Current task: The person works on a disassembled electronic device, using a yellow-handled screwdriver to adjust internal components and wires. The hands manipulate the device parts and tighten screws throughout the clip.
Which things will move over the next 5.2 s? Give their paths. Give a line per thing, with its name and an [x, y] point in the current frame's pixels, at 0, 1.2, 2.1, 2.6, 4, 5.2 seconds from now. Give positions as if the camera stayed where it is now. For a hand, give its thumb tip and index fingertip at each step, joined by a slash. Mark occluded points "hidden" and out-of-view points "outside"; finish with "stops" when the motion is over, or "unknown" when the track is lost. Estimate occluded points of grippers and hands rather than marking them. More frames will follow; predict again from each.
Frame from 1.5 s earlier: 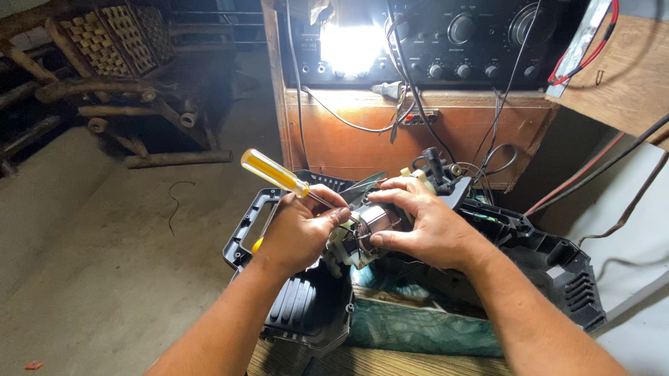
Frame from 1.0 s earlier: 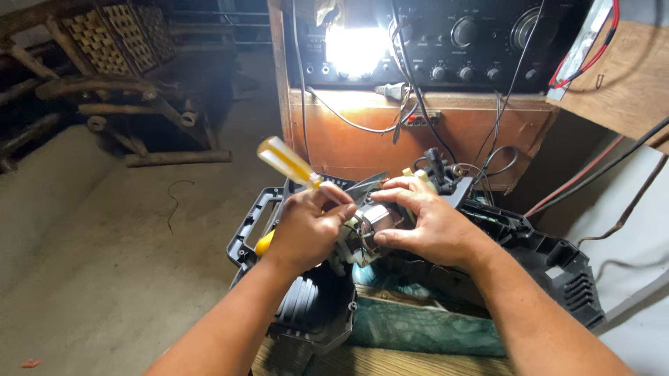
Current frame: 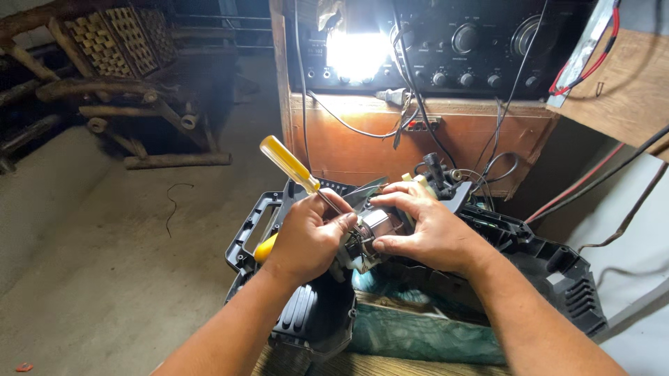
yellow-handled screwdriver: [304, 180] [309, 178] [313, 181] [331, 170] [288, 196] [291, 186]
electric motor and pump assembly: [391, 215] [387, 217] [388, 219] [390, 217] [384, 208] [384, 202]
left hand: [353, 214]/[347, 213] [352, 217]/[348, 217] [355, 224]/[351, 224] [361, 218]/[357, 215] [345, 216]/[336, 220] [347, 217]/[339, 217]
right hand: [377, 252]/[374, 205] [375, 251]/[370, 205] [378, 258]/[371, 205] [377, 251]/[371, 206] [367, 221]/[368, 188] [366, 231]/[371, 185]

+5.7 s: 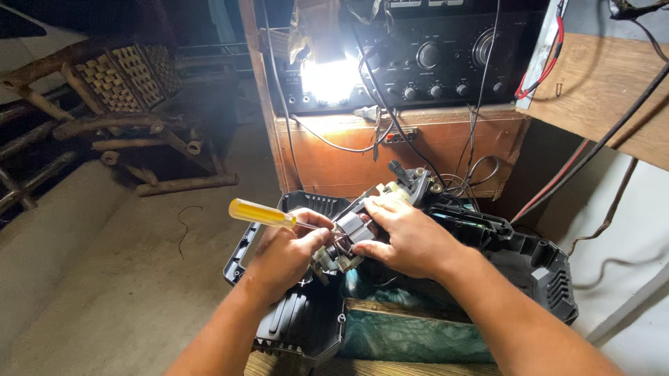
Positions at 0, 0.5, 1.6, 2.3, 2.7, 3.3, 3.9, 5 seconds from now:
yellow-handled screwdriver: [280, 218] [284, 209] [293, 200] [305, 194] [324, 180] [336, 179] [295, 196] [282, 190]
left hand: [327, 231]/[331, 228] [328, 231]/[326, 234] [334, 228]/[331, 231] [338, 227]/[334, 226] [346, 225]/[341, 223] [348, 225]/[350, 218] [335, 228]/[332, 229] [331, 220]/[330, 221]

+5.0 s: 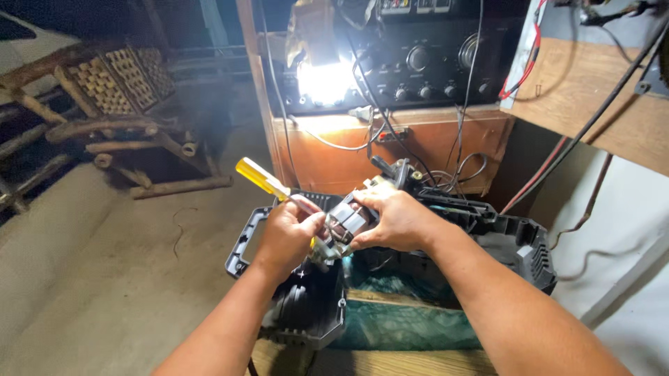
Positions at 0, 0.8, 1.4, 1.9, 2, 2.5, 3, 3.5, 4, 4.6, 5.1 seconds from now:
yellow-handled screwdriver: [276, 188] [297, 179] [284, 179] [273, 191] [270, 195] [278, 189] [235, 186] [305, 201] [330, 205] [341, 209] [341, 210]
left hand: [324, 216]/[322, 217] [327, 215]/[324, 216] [322, 214]/[317, 216] [321, 218]/[319, 220] [321, 221]/[318, 223] [330, 208]/[326, 213] [295, 207]/[295, 206] [319, 233]/[321, 239] [332, 244]/[333, 244] [337, 247]/[337, 250] [335, 247]/[334, 252]
right hand: [357, 248]/[357, 198] [354, 251]/[352, 204] [353, 251]/[353, 198] [354, 251]/[353, 201] [354, 251]/[353, 199] [351, 251]/[351, 197] [359, 252]/[353, 200] [351, 258]/[350, 234] [351, 252]/[353, 232] [351, 253]/[353, 232] [347, 262]/[350, 229]

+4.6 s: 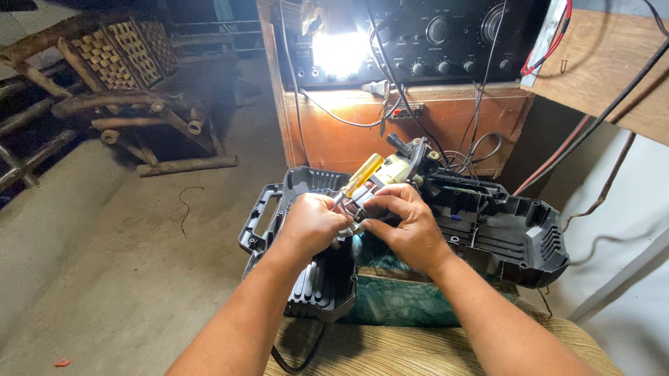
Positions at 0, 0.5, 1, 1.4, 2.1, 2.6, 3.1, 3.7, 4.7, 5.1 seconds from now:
yellow-handled screwdriver: [354, 183] [355, 184] [352, 186] [355, 183] [357, 185] [334, 165] [335, 163] [333, 184] [401, 164] [405, 162]
electric motor and pump assembly: [376, 186] [377, 186] [376, 186] [375, 184] [375, 184] [375, 192] [379, 186] [375, 189] [390, 177] [392, 176]
thin piece of wire: hidden hidden hidden hidden hidden [403, 229] [399, 227] [390, 197] [397, 190] [389, 189]
left hand: [350, 221]/[350, 224] [348, 221]/[346, 226] [349, 220]/[348, 225] [347, 219]/[343, 225] [347, 213]/[342, 221] [331, 197]/[335, 192] [322, 197]/[325, 185] [312, 202]/[313, 190] [390, 204]/[380, 193] [384, 193]/[381, 195]
right hand: [364, 228]/[366, 207] [359, 236]/[364, 203] [359, 235]/[363, 203] [358, 235]/[363, 202] [358, 236]/[361, 203] [412, 211]/[402, 203] [415, 214]/[411, 217] [401, 183]/[396, 186] [412, 182]/[398, 183] [408, 182]/[400, 182]

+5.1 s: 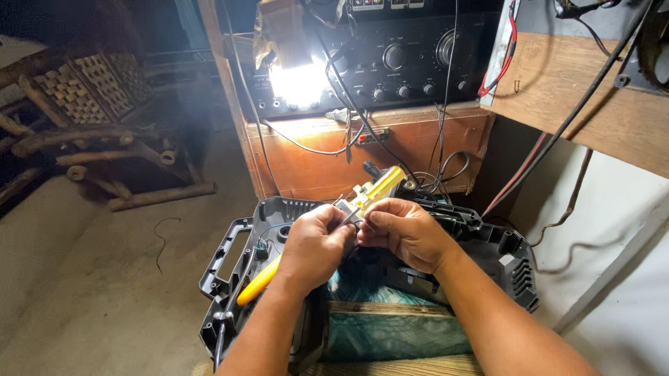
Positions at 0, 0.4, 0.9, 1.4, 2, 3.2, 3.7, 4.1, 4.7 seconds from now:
yellow-handled screwdriver: [371, 194] [360, 187] [363, 194] [296, 190] [320, 212] [327, 191] stops
thin piece of wire: [358, 222] [354, 228] [359, 219] [359, 223] [350, 221] [346, 216] [345, 219] [341, 221] [352, 221]
left hand: [353, 227]/[350, 229] [347, 219]/[346, 219] [348, 218]/[349, 226] [287, 227]/[301, 204] [346, 257]/[332, 248] [336, 232]/[334, 232] stops
right hand: [377, 213]/[369, 214] [377, 211]/[369, 221] [371, 218]/[365, 214] [373, 217]/[367, 219] [360, 217]/[355, 219] [353, 210]/[350, 223] [352, 222]/[345, 199] [349, 220]/[345, 216] [360, 205]/[367, 231]

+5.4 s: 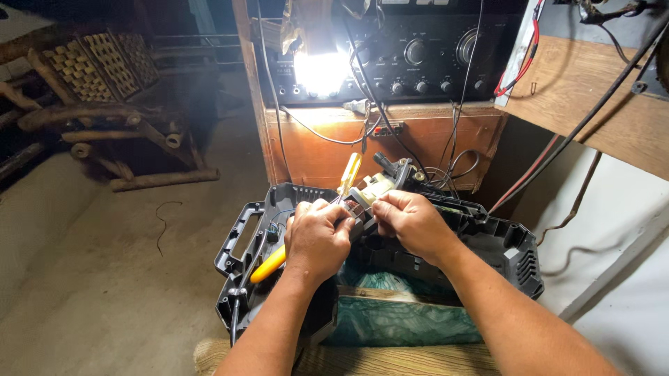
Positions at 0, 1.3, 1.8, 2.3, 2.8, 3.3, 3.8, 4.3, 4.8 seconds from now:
right hand: [377, 208]/[373, 218] [368, 208]/[366, 208] [365, 215]/[364, 208] [369, 211]/[370, 207] [368, 188]/[365, 189] [370, 207]/[370, 201] [385, 192]/[380, 193] [375, 207]/[371, 217] [409, 190]/[415, 180]

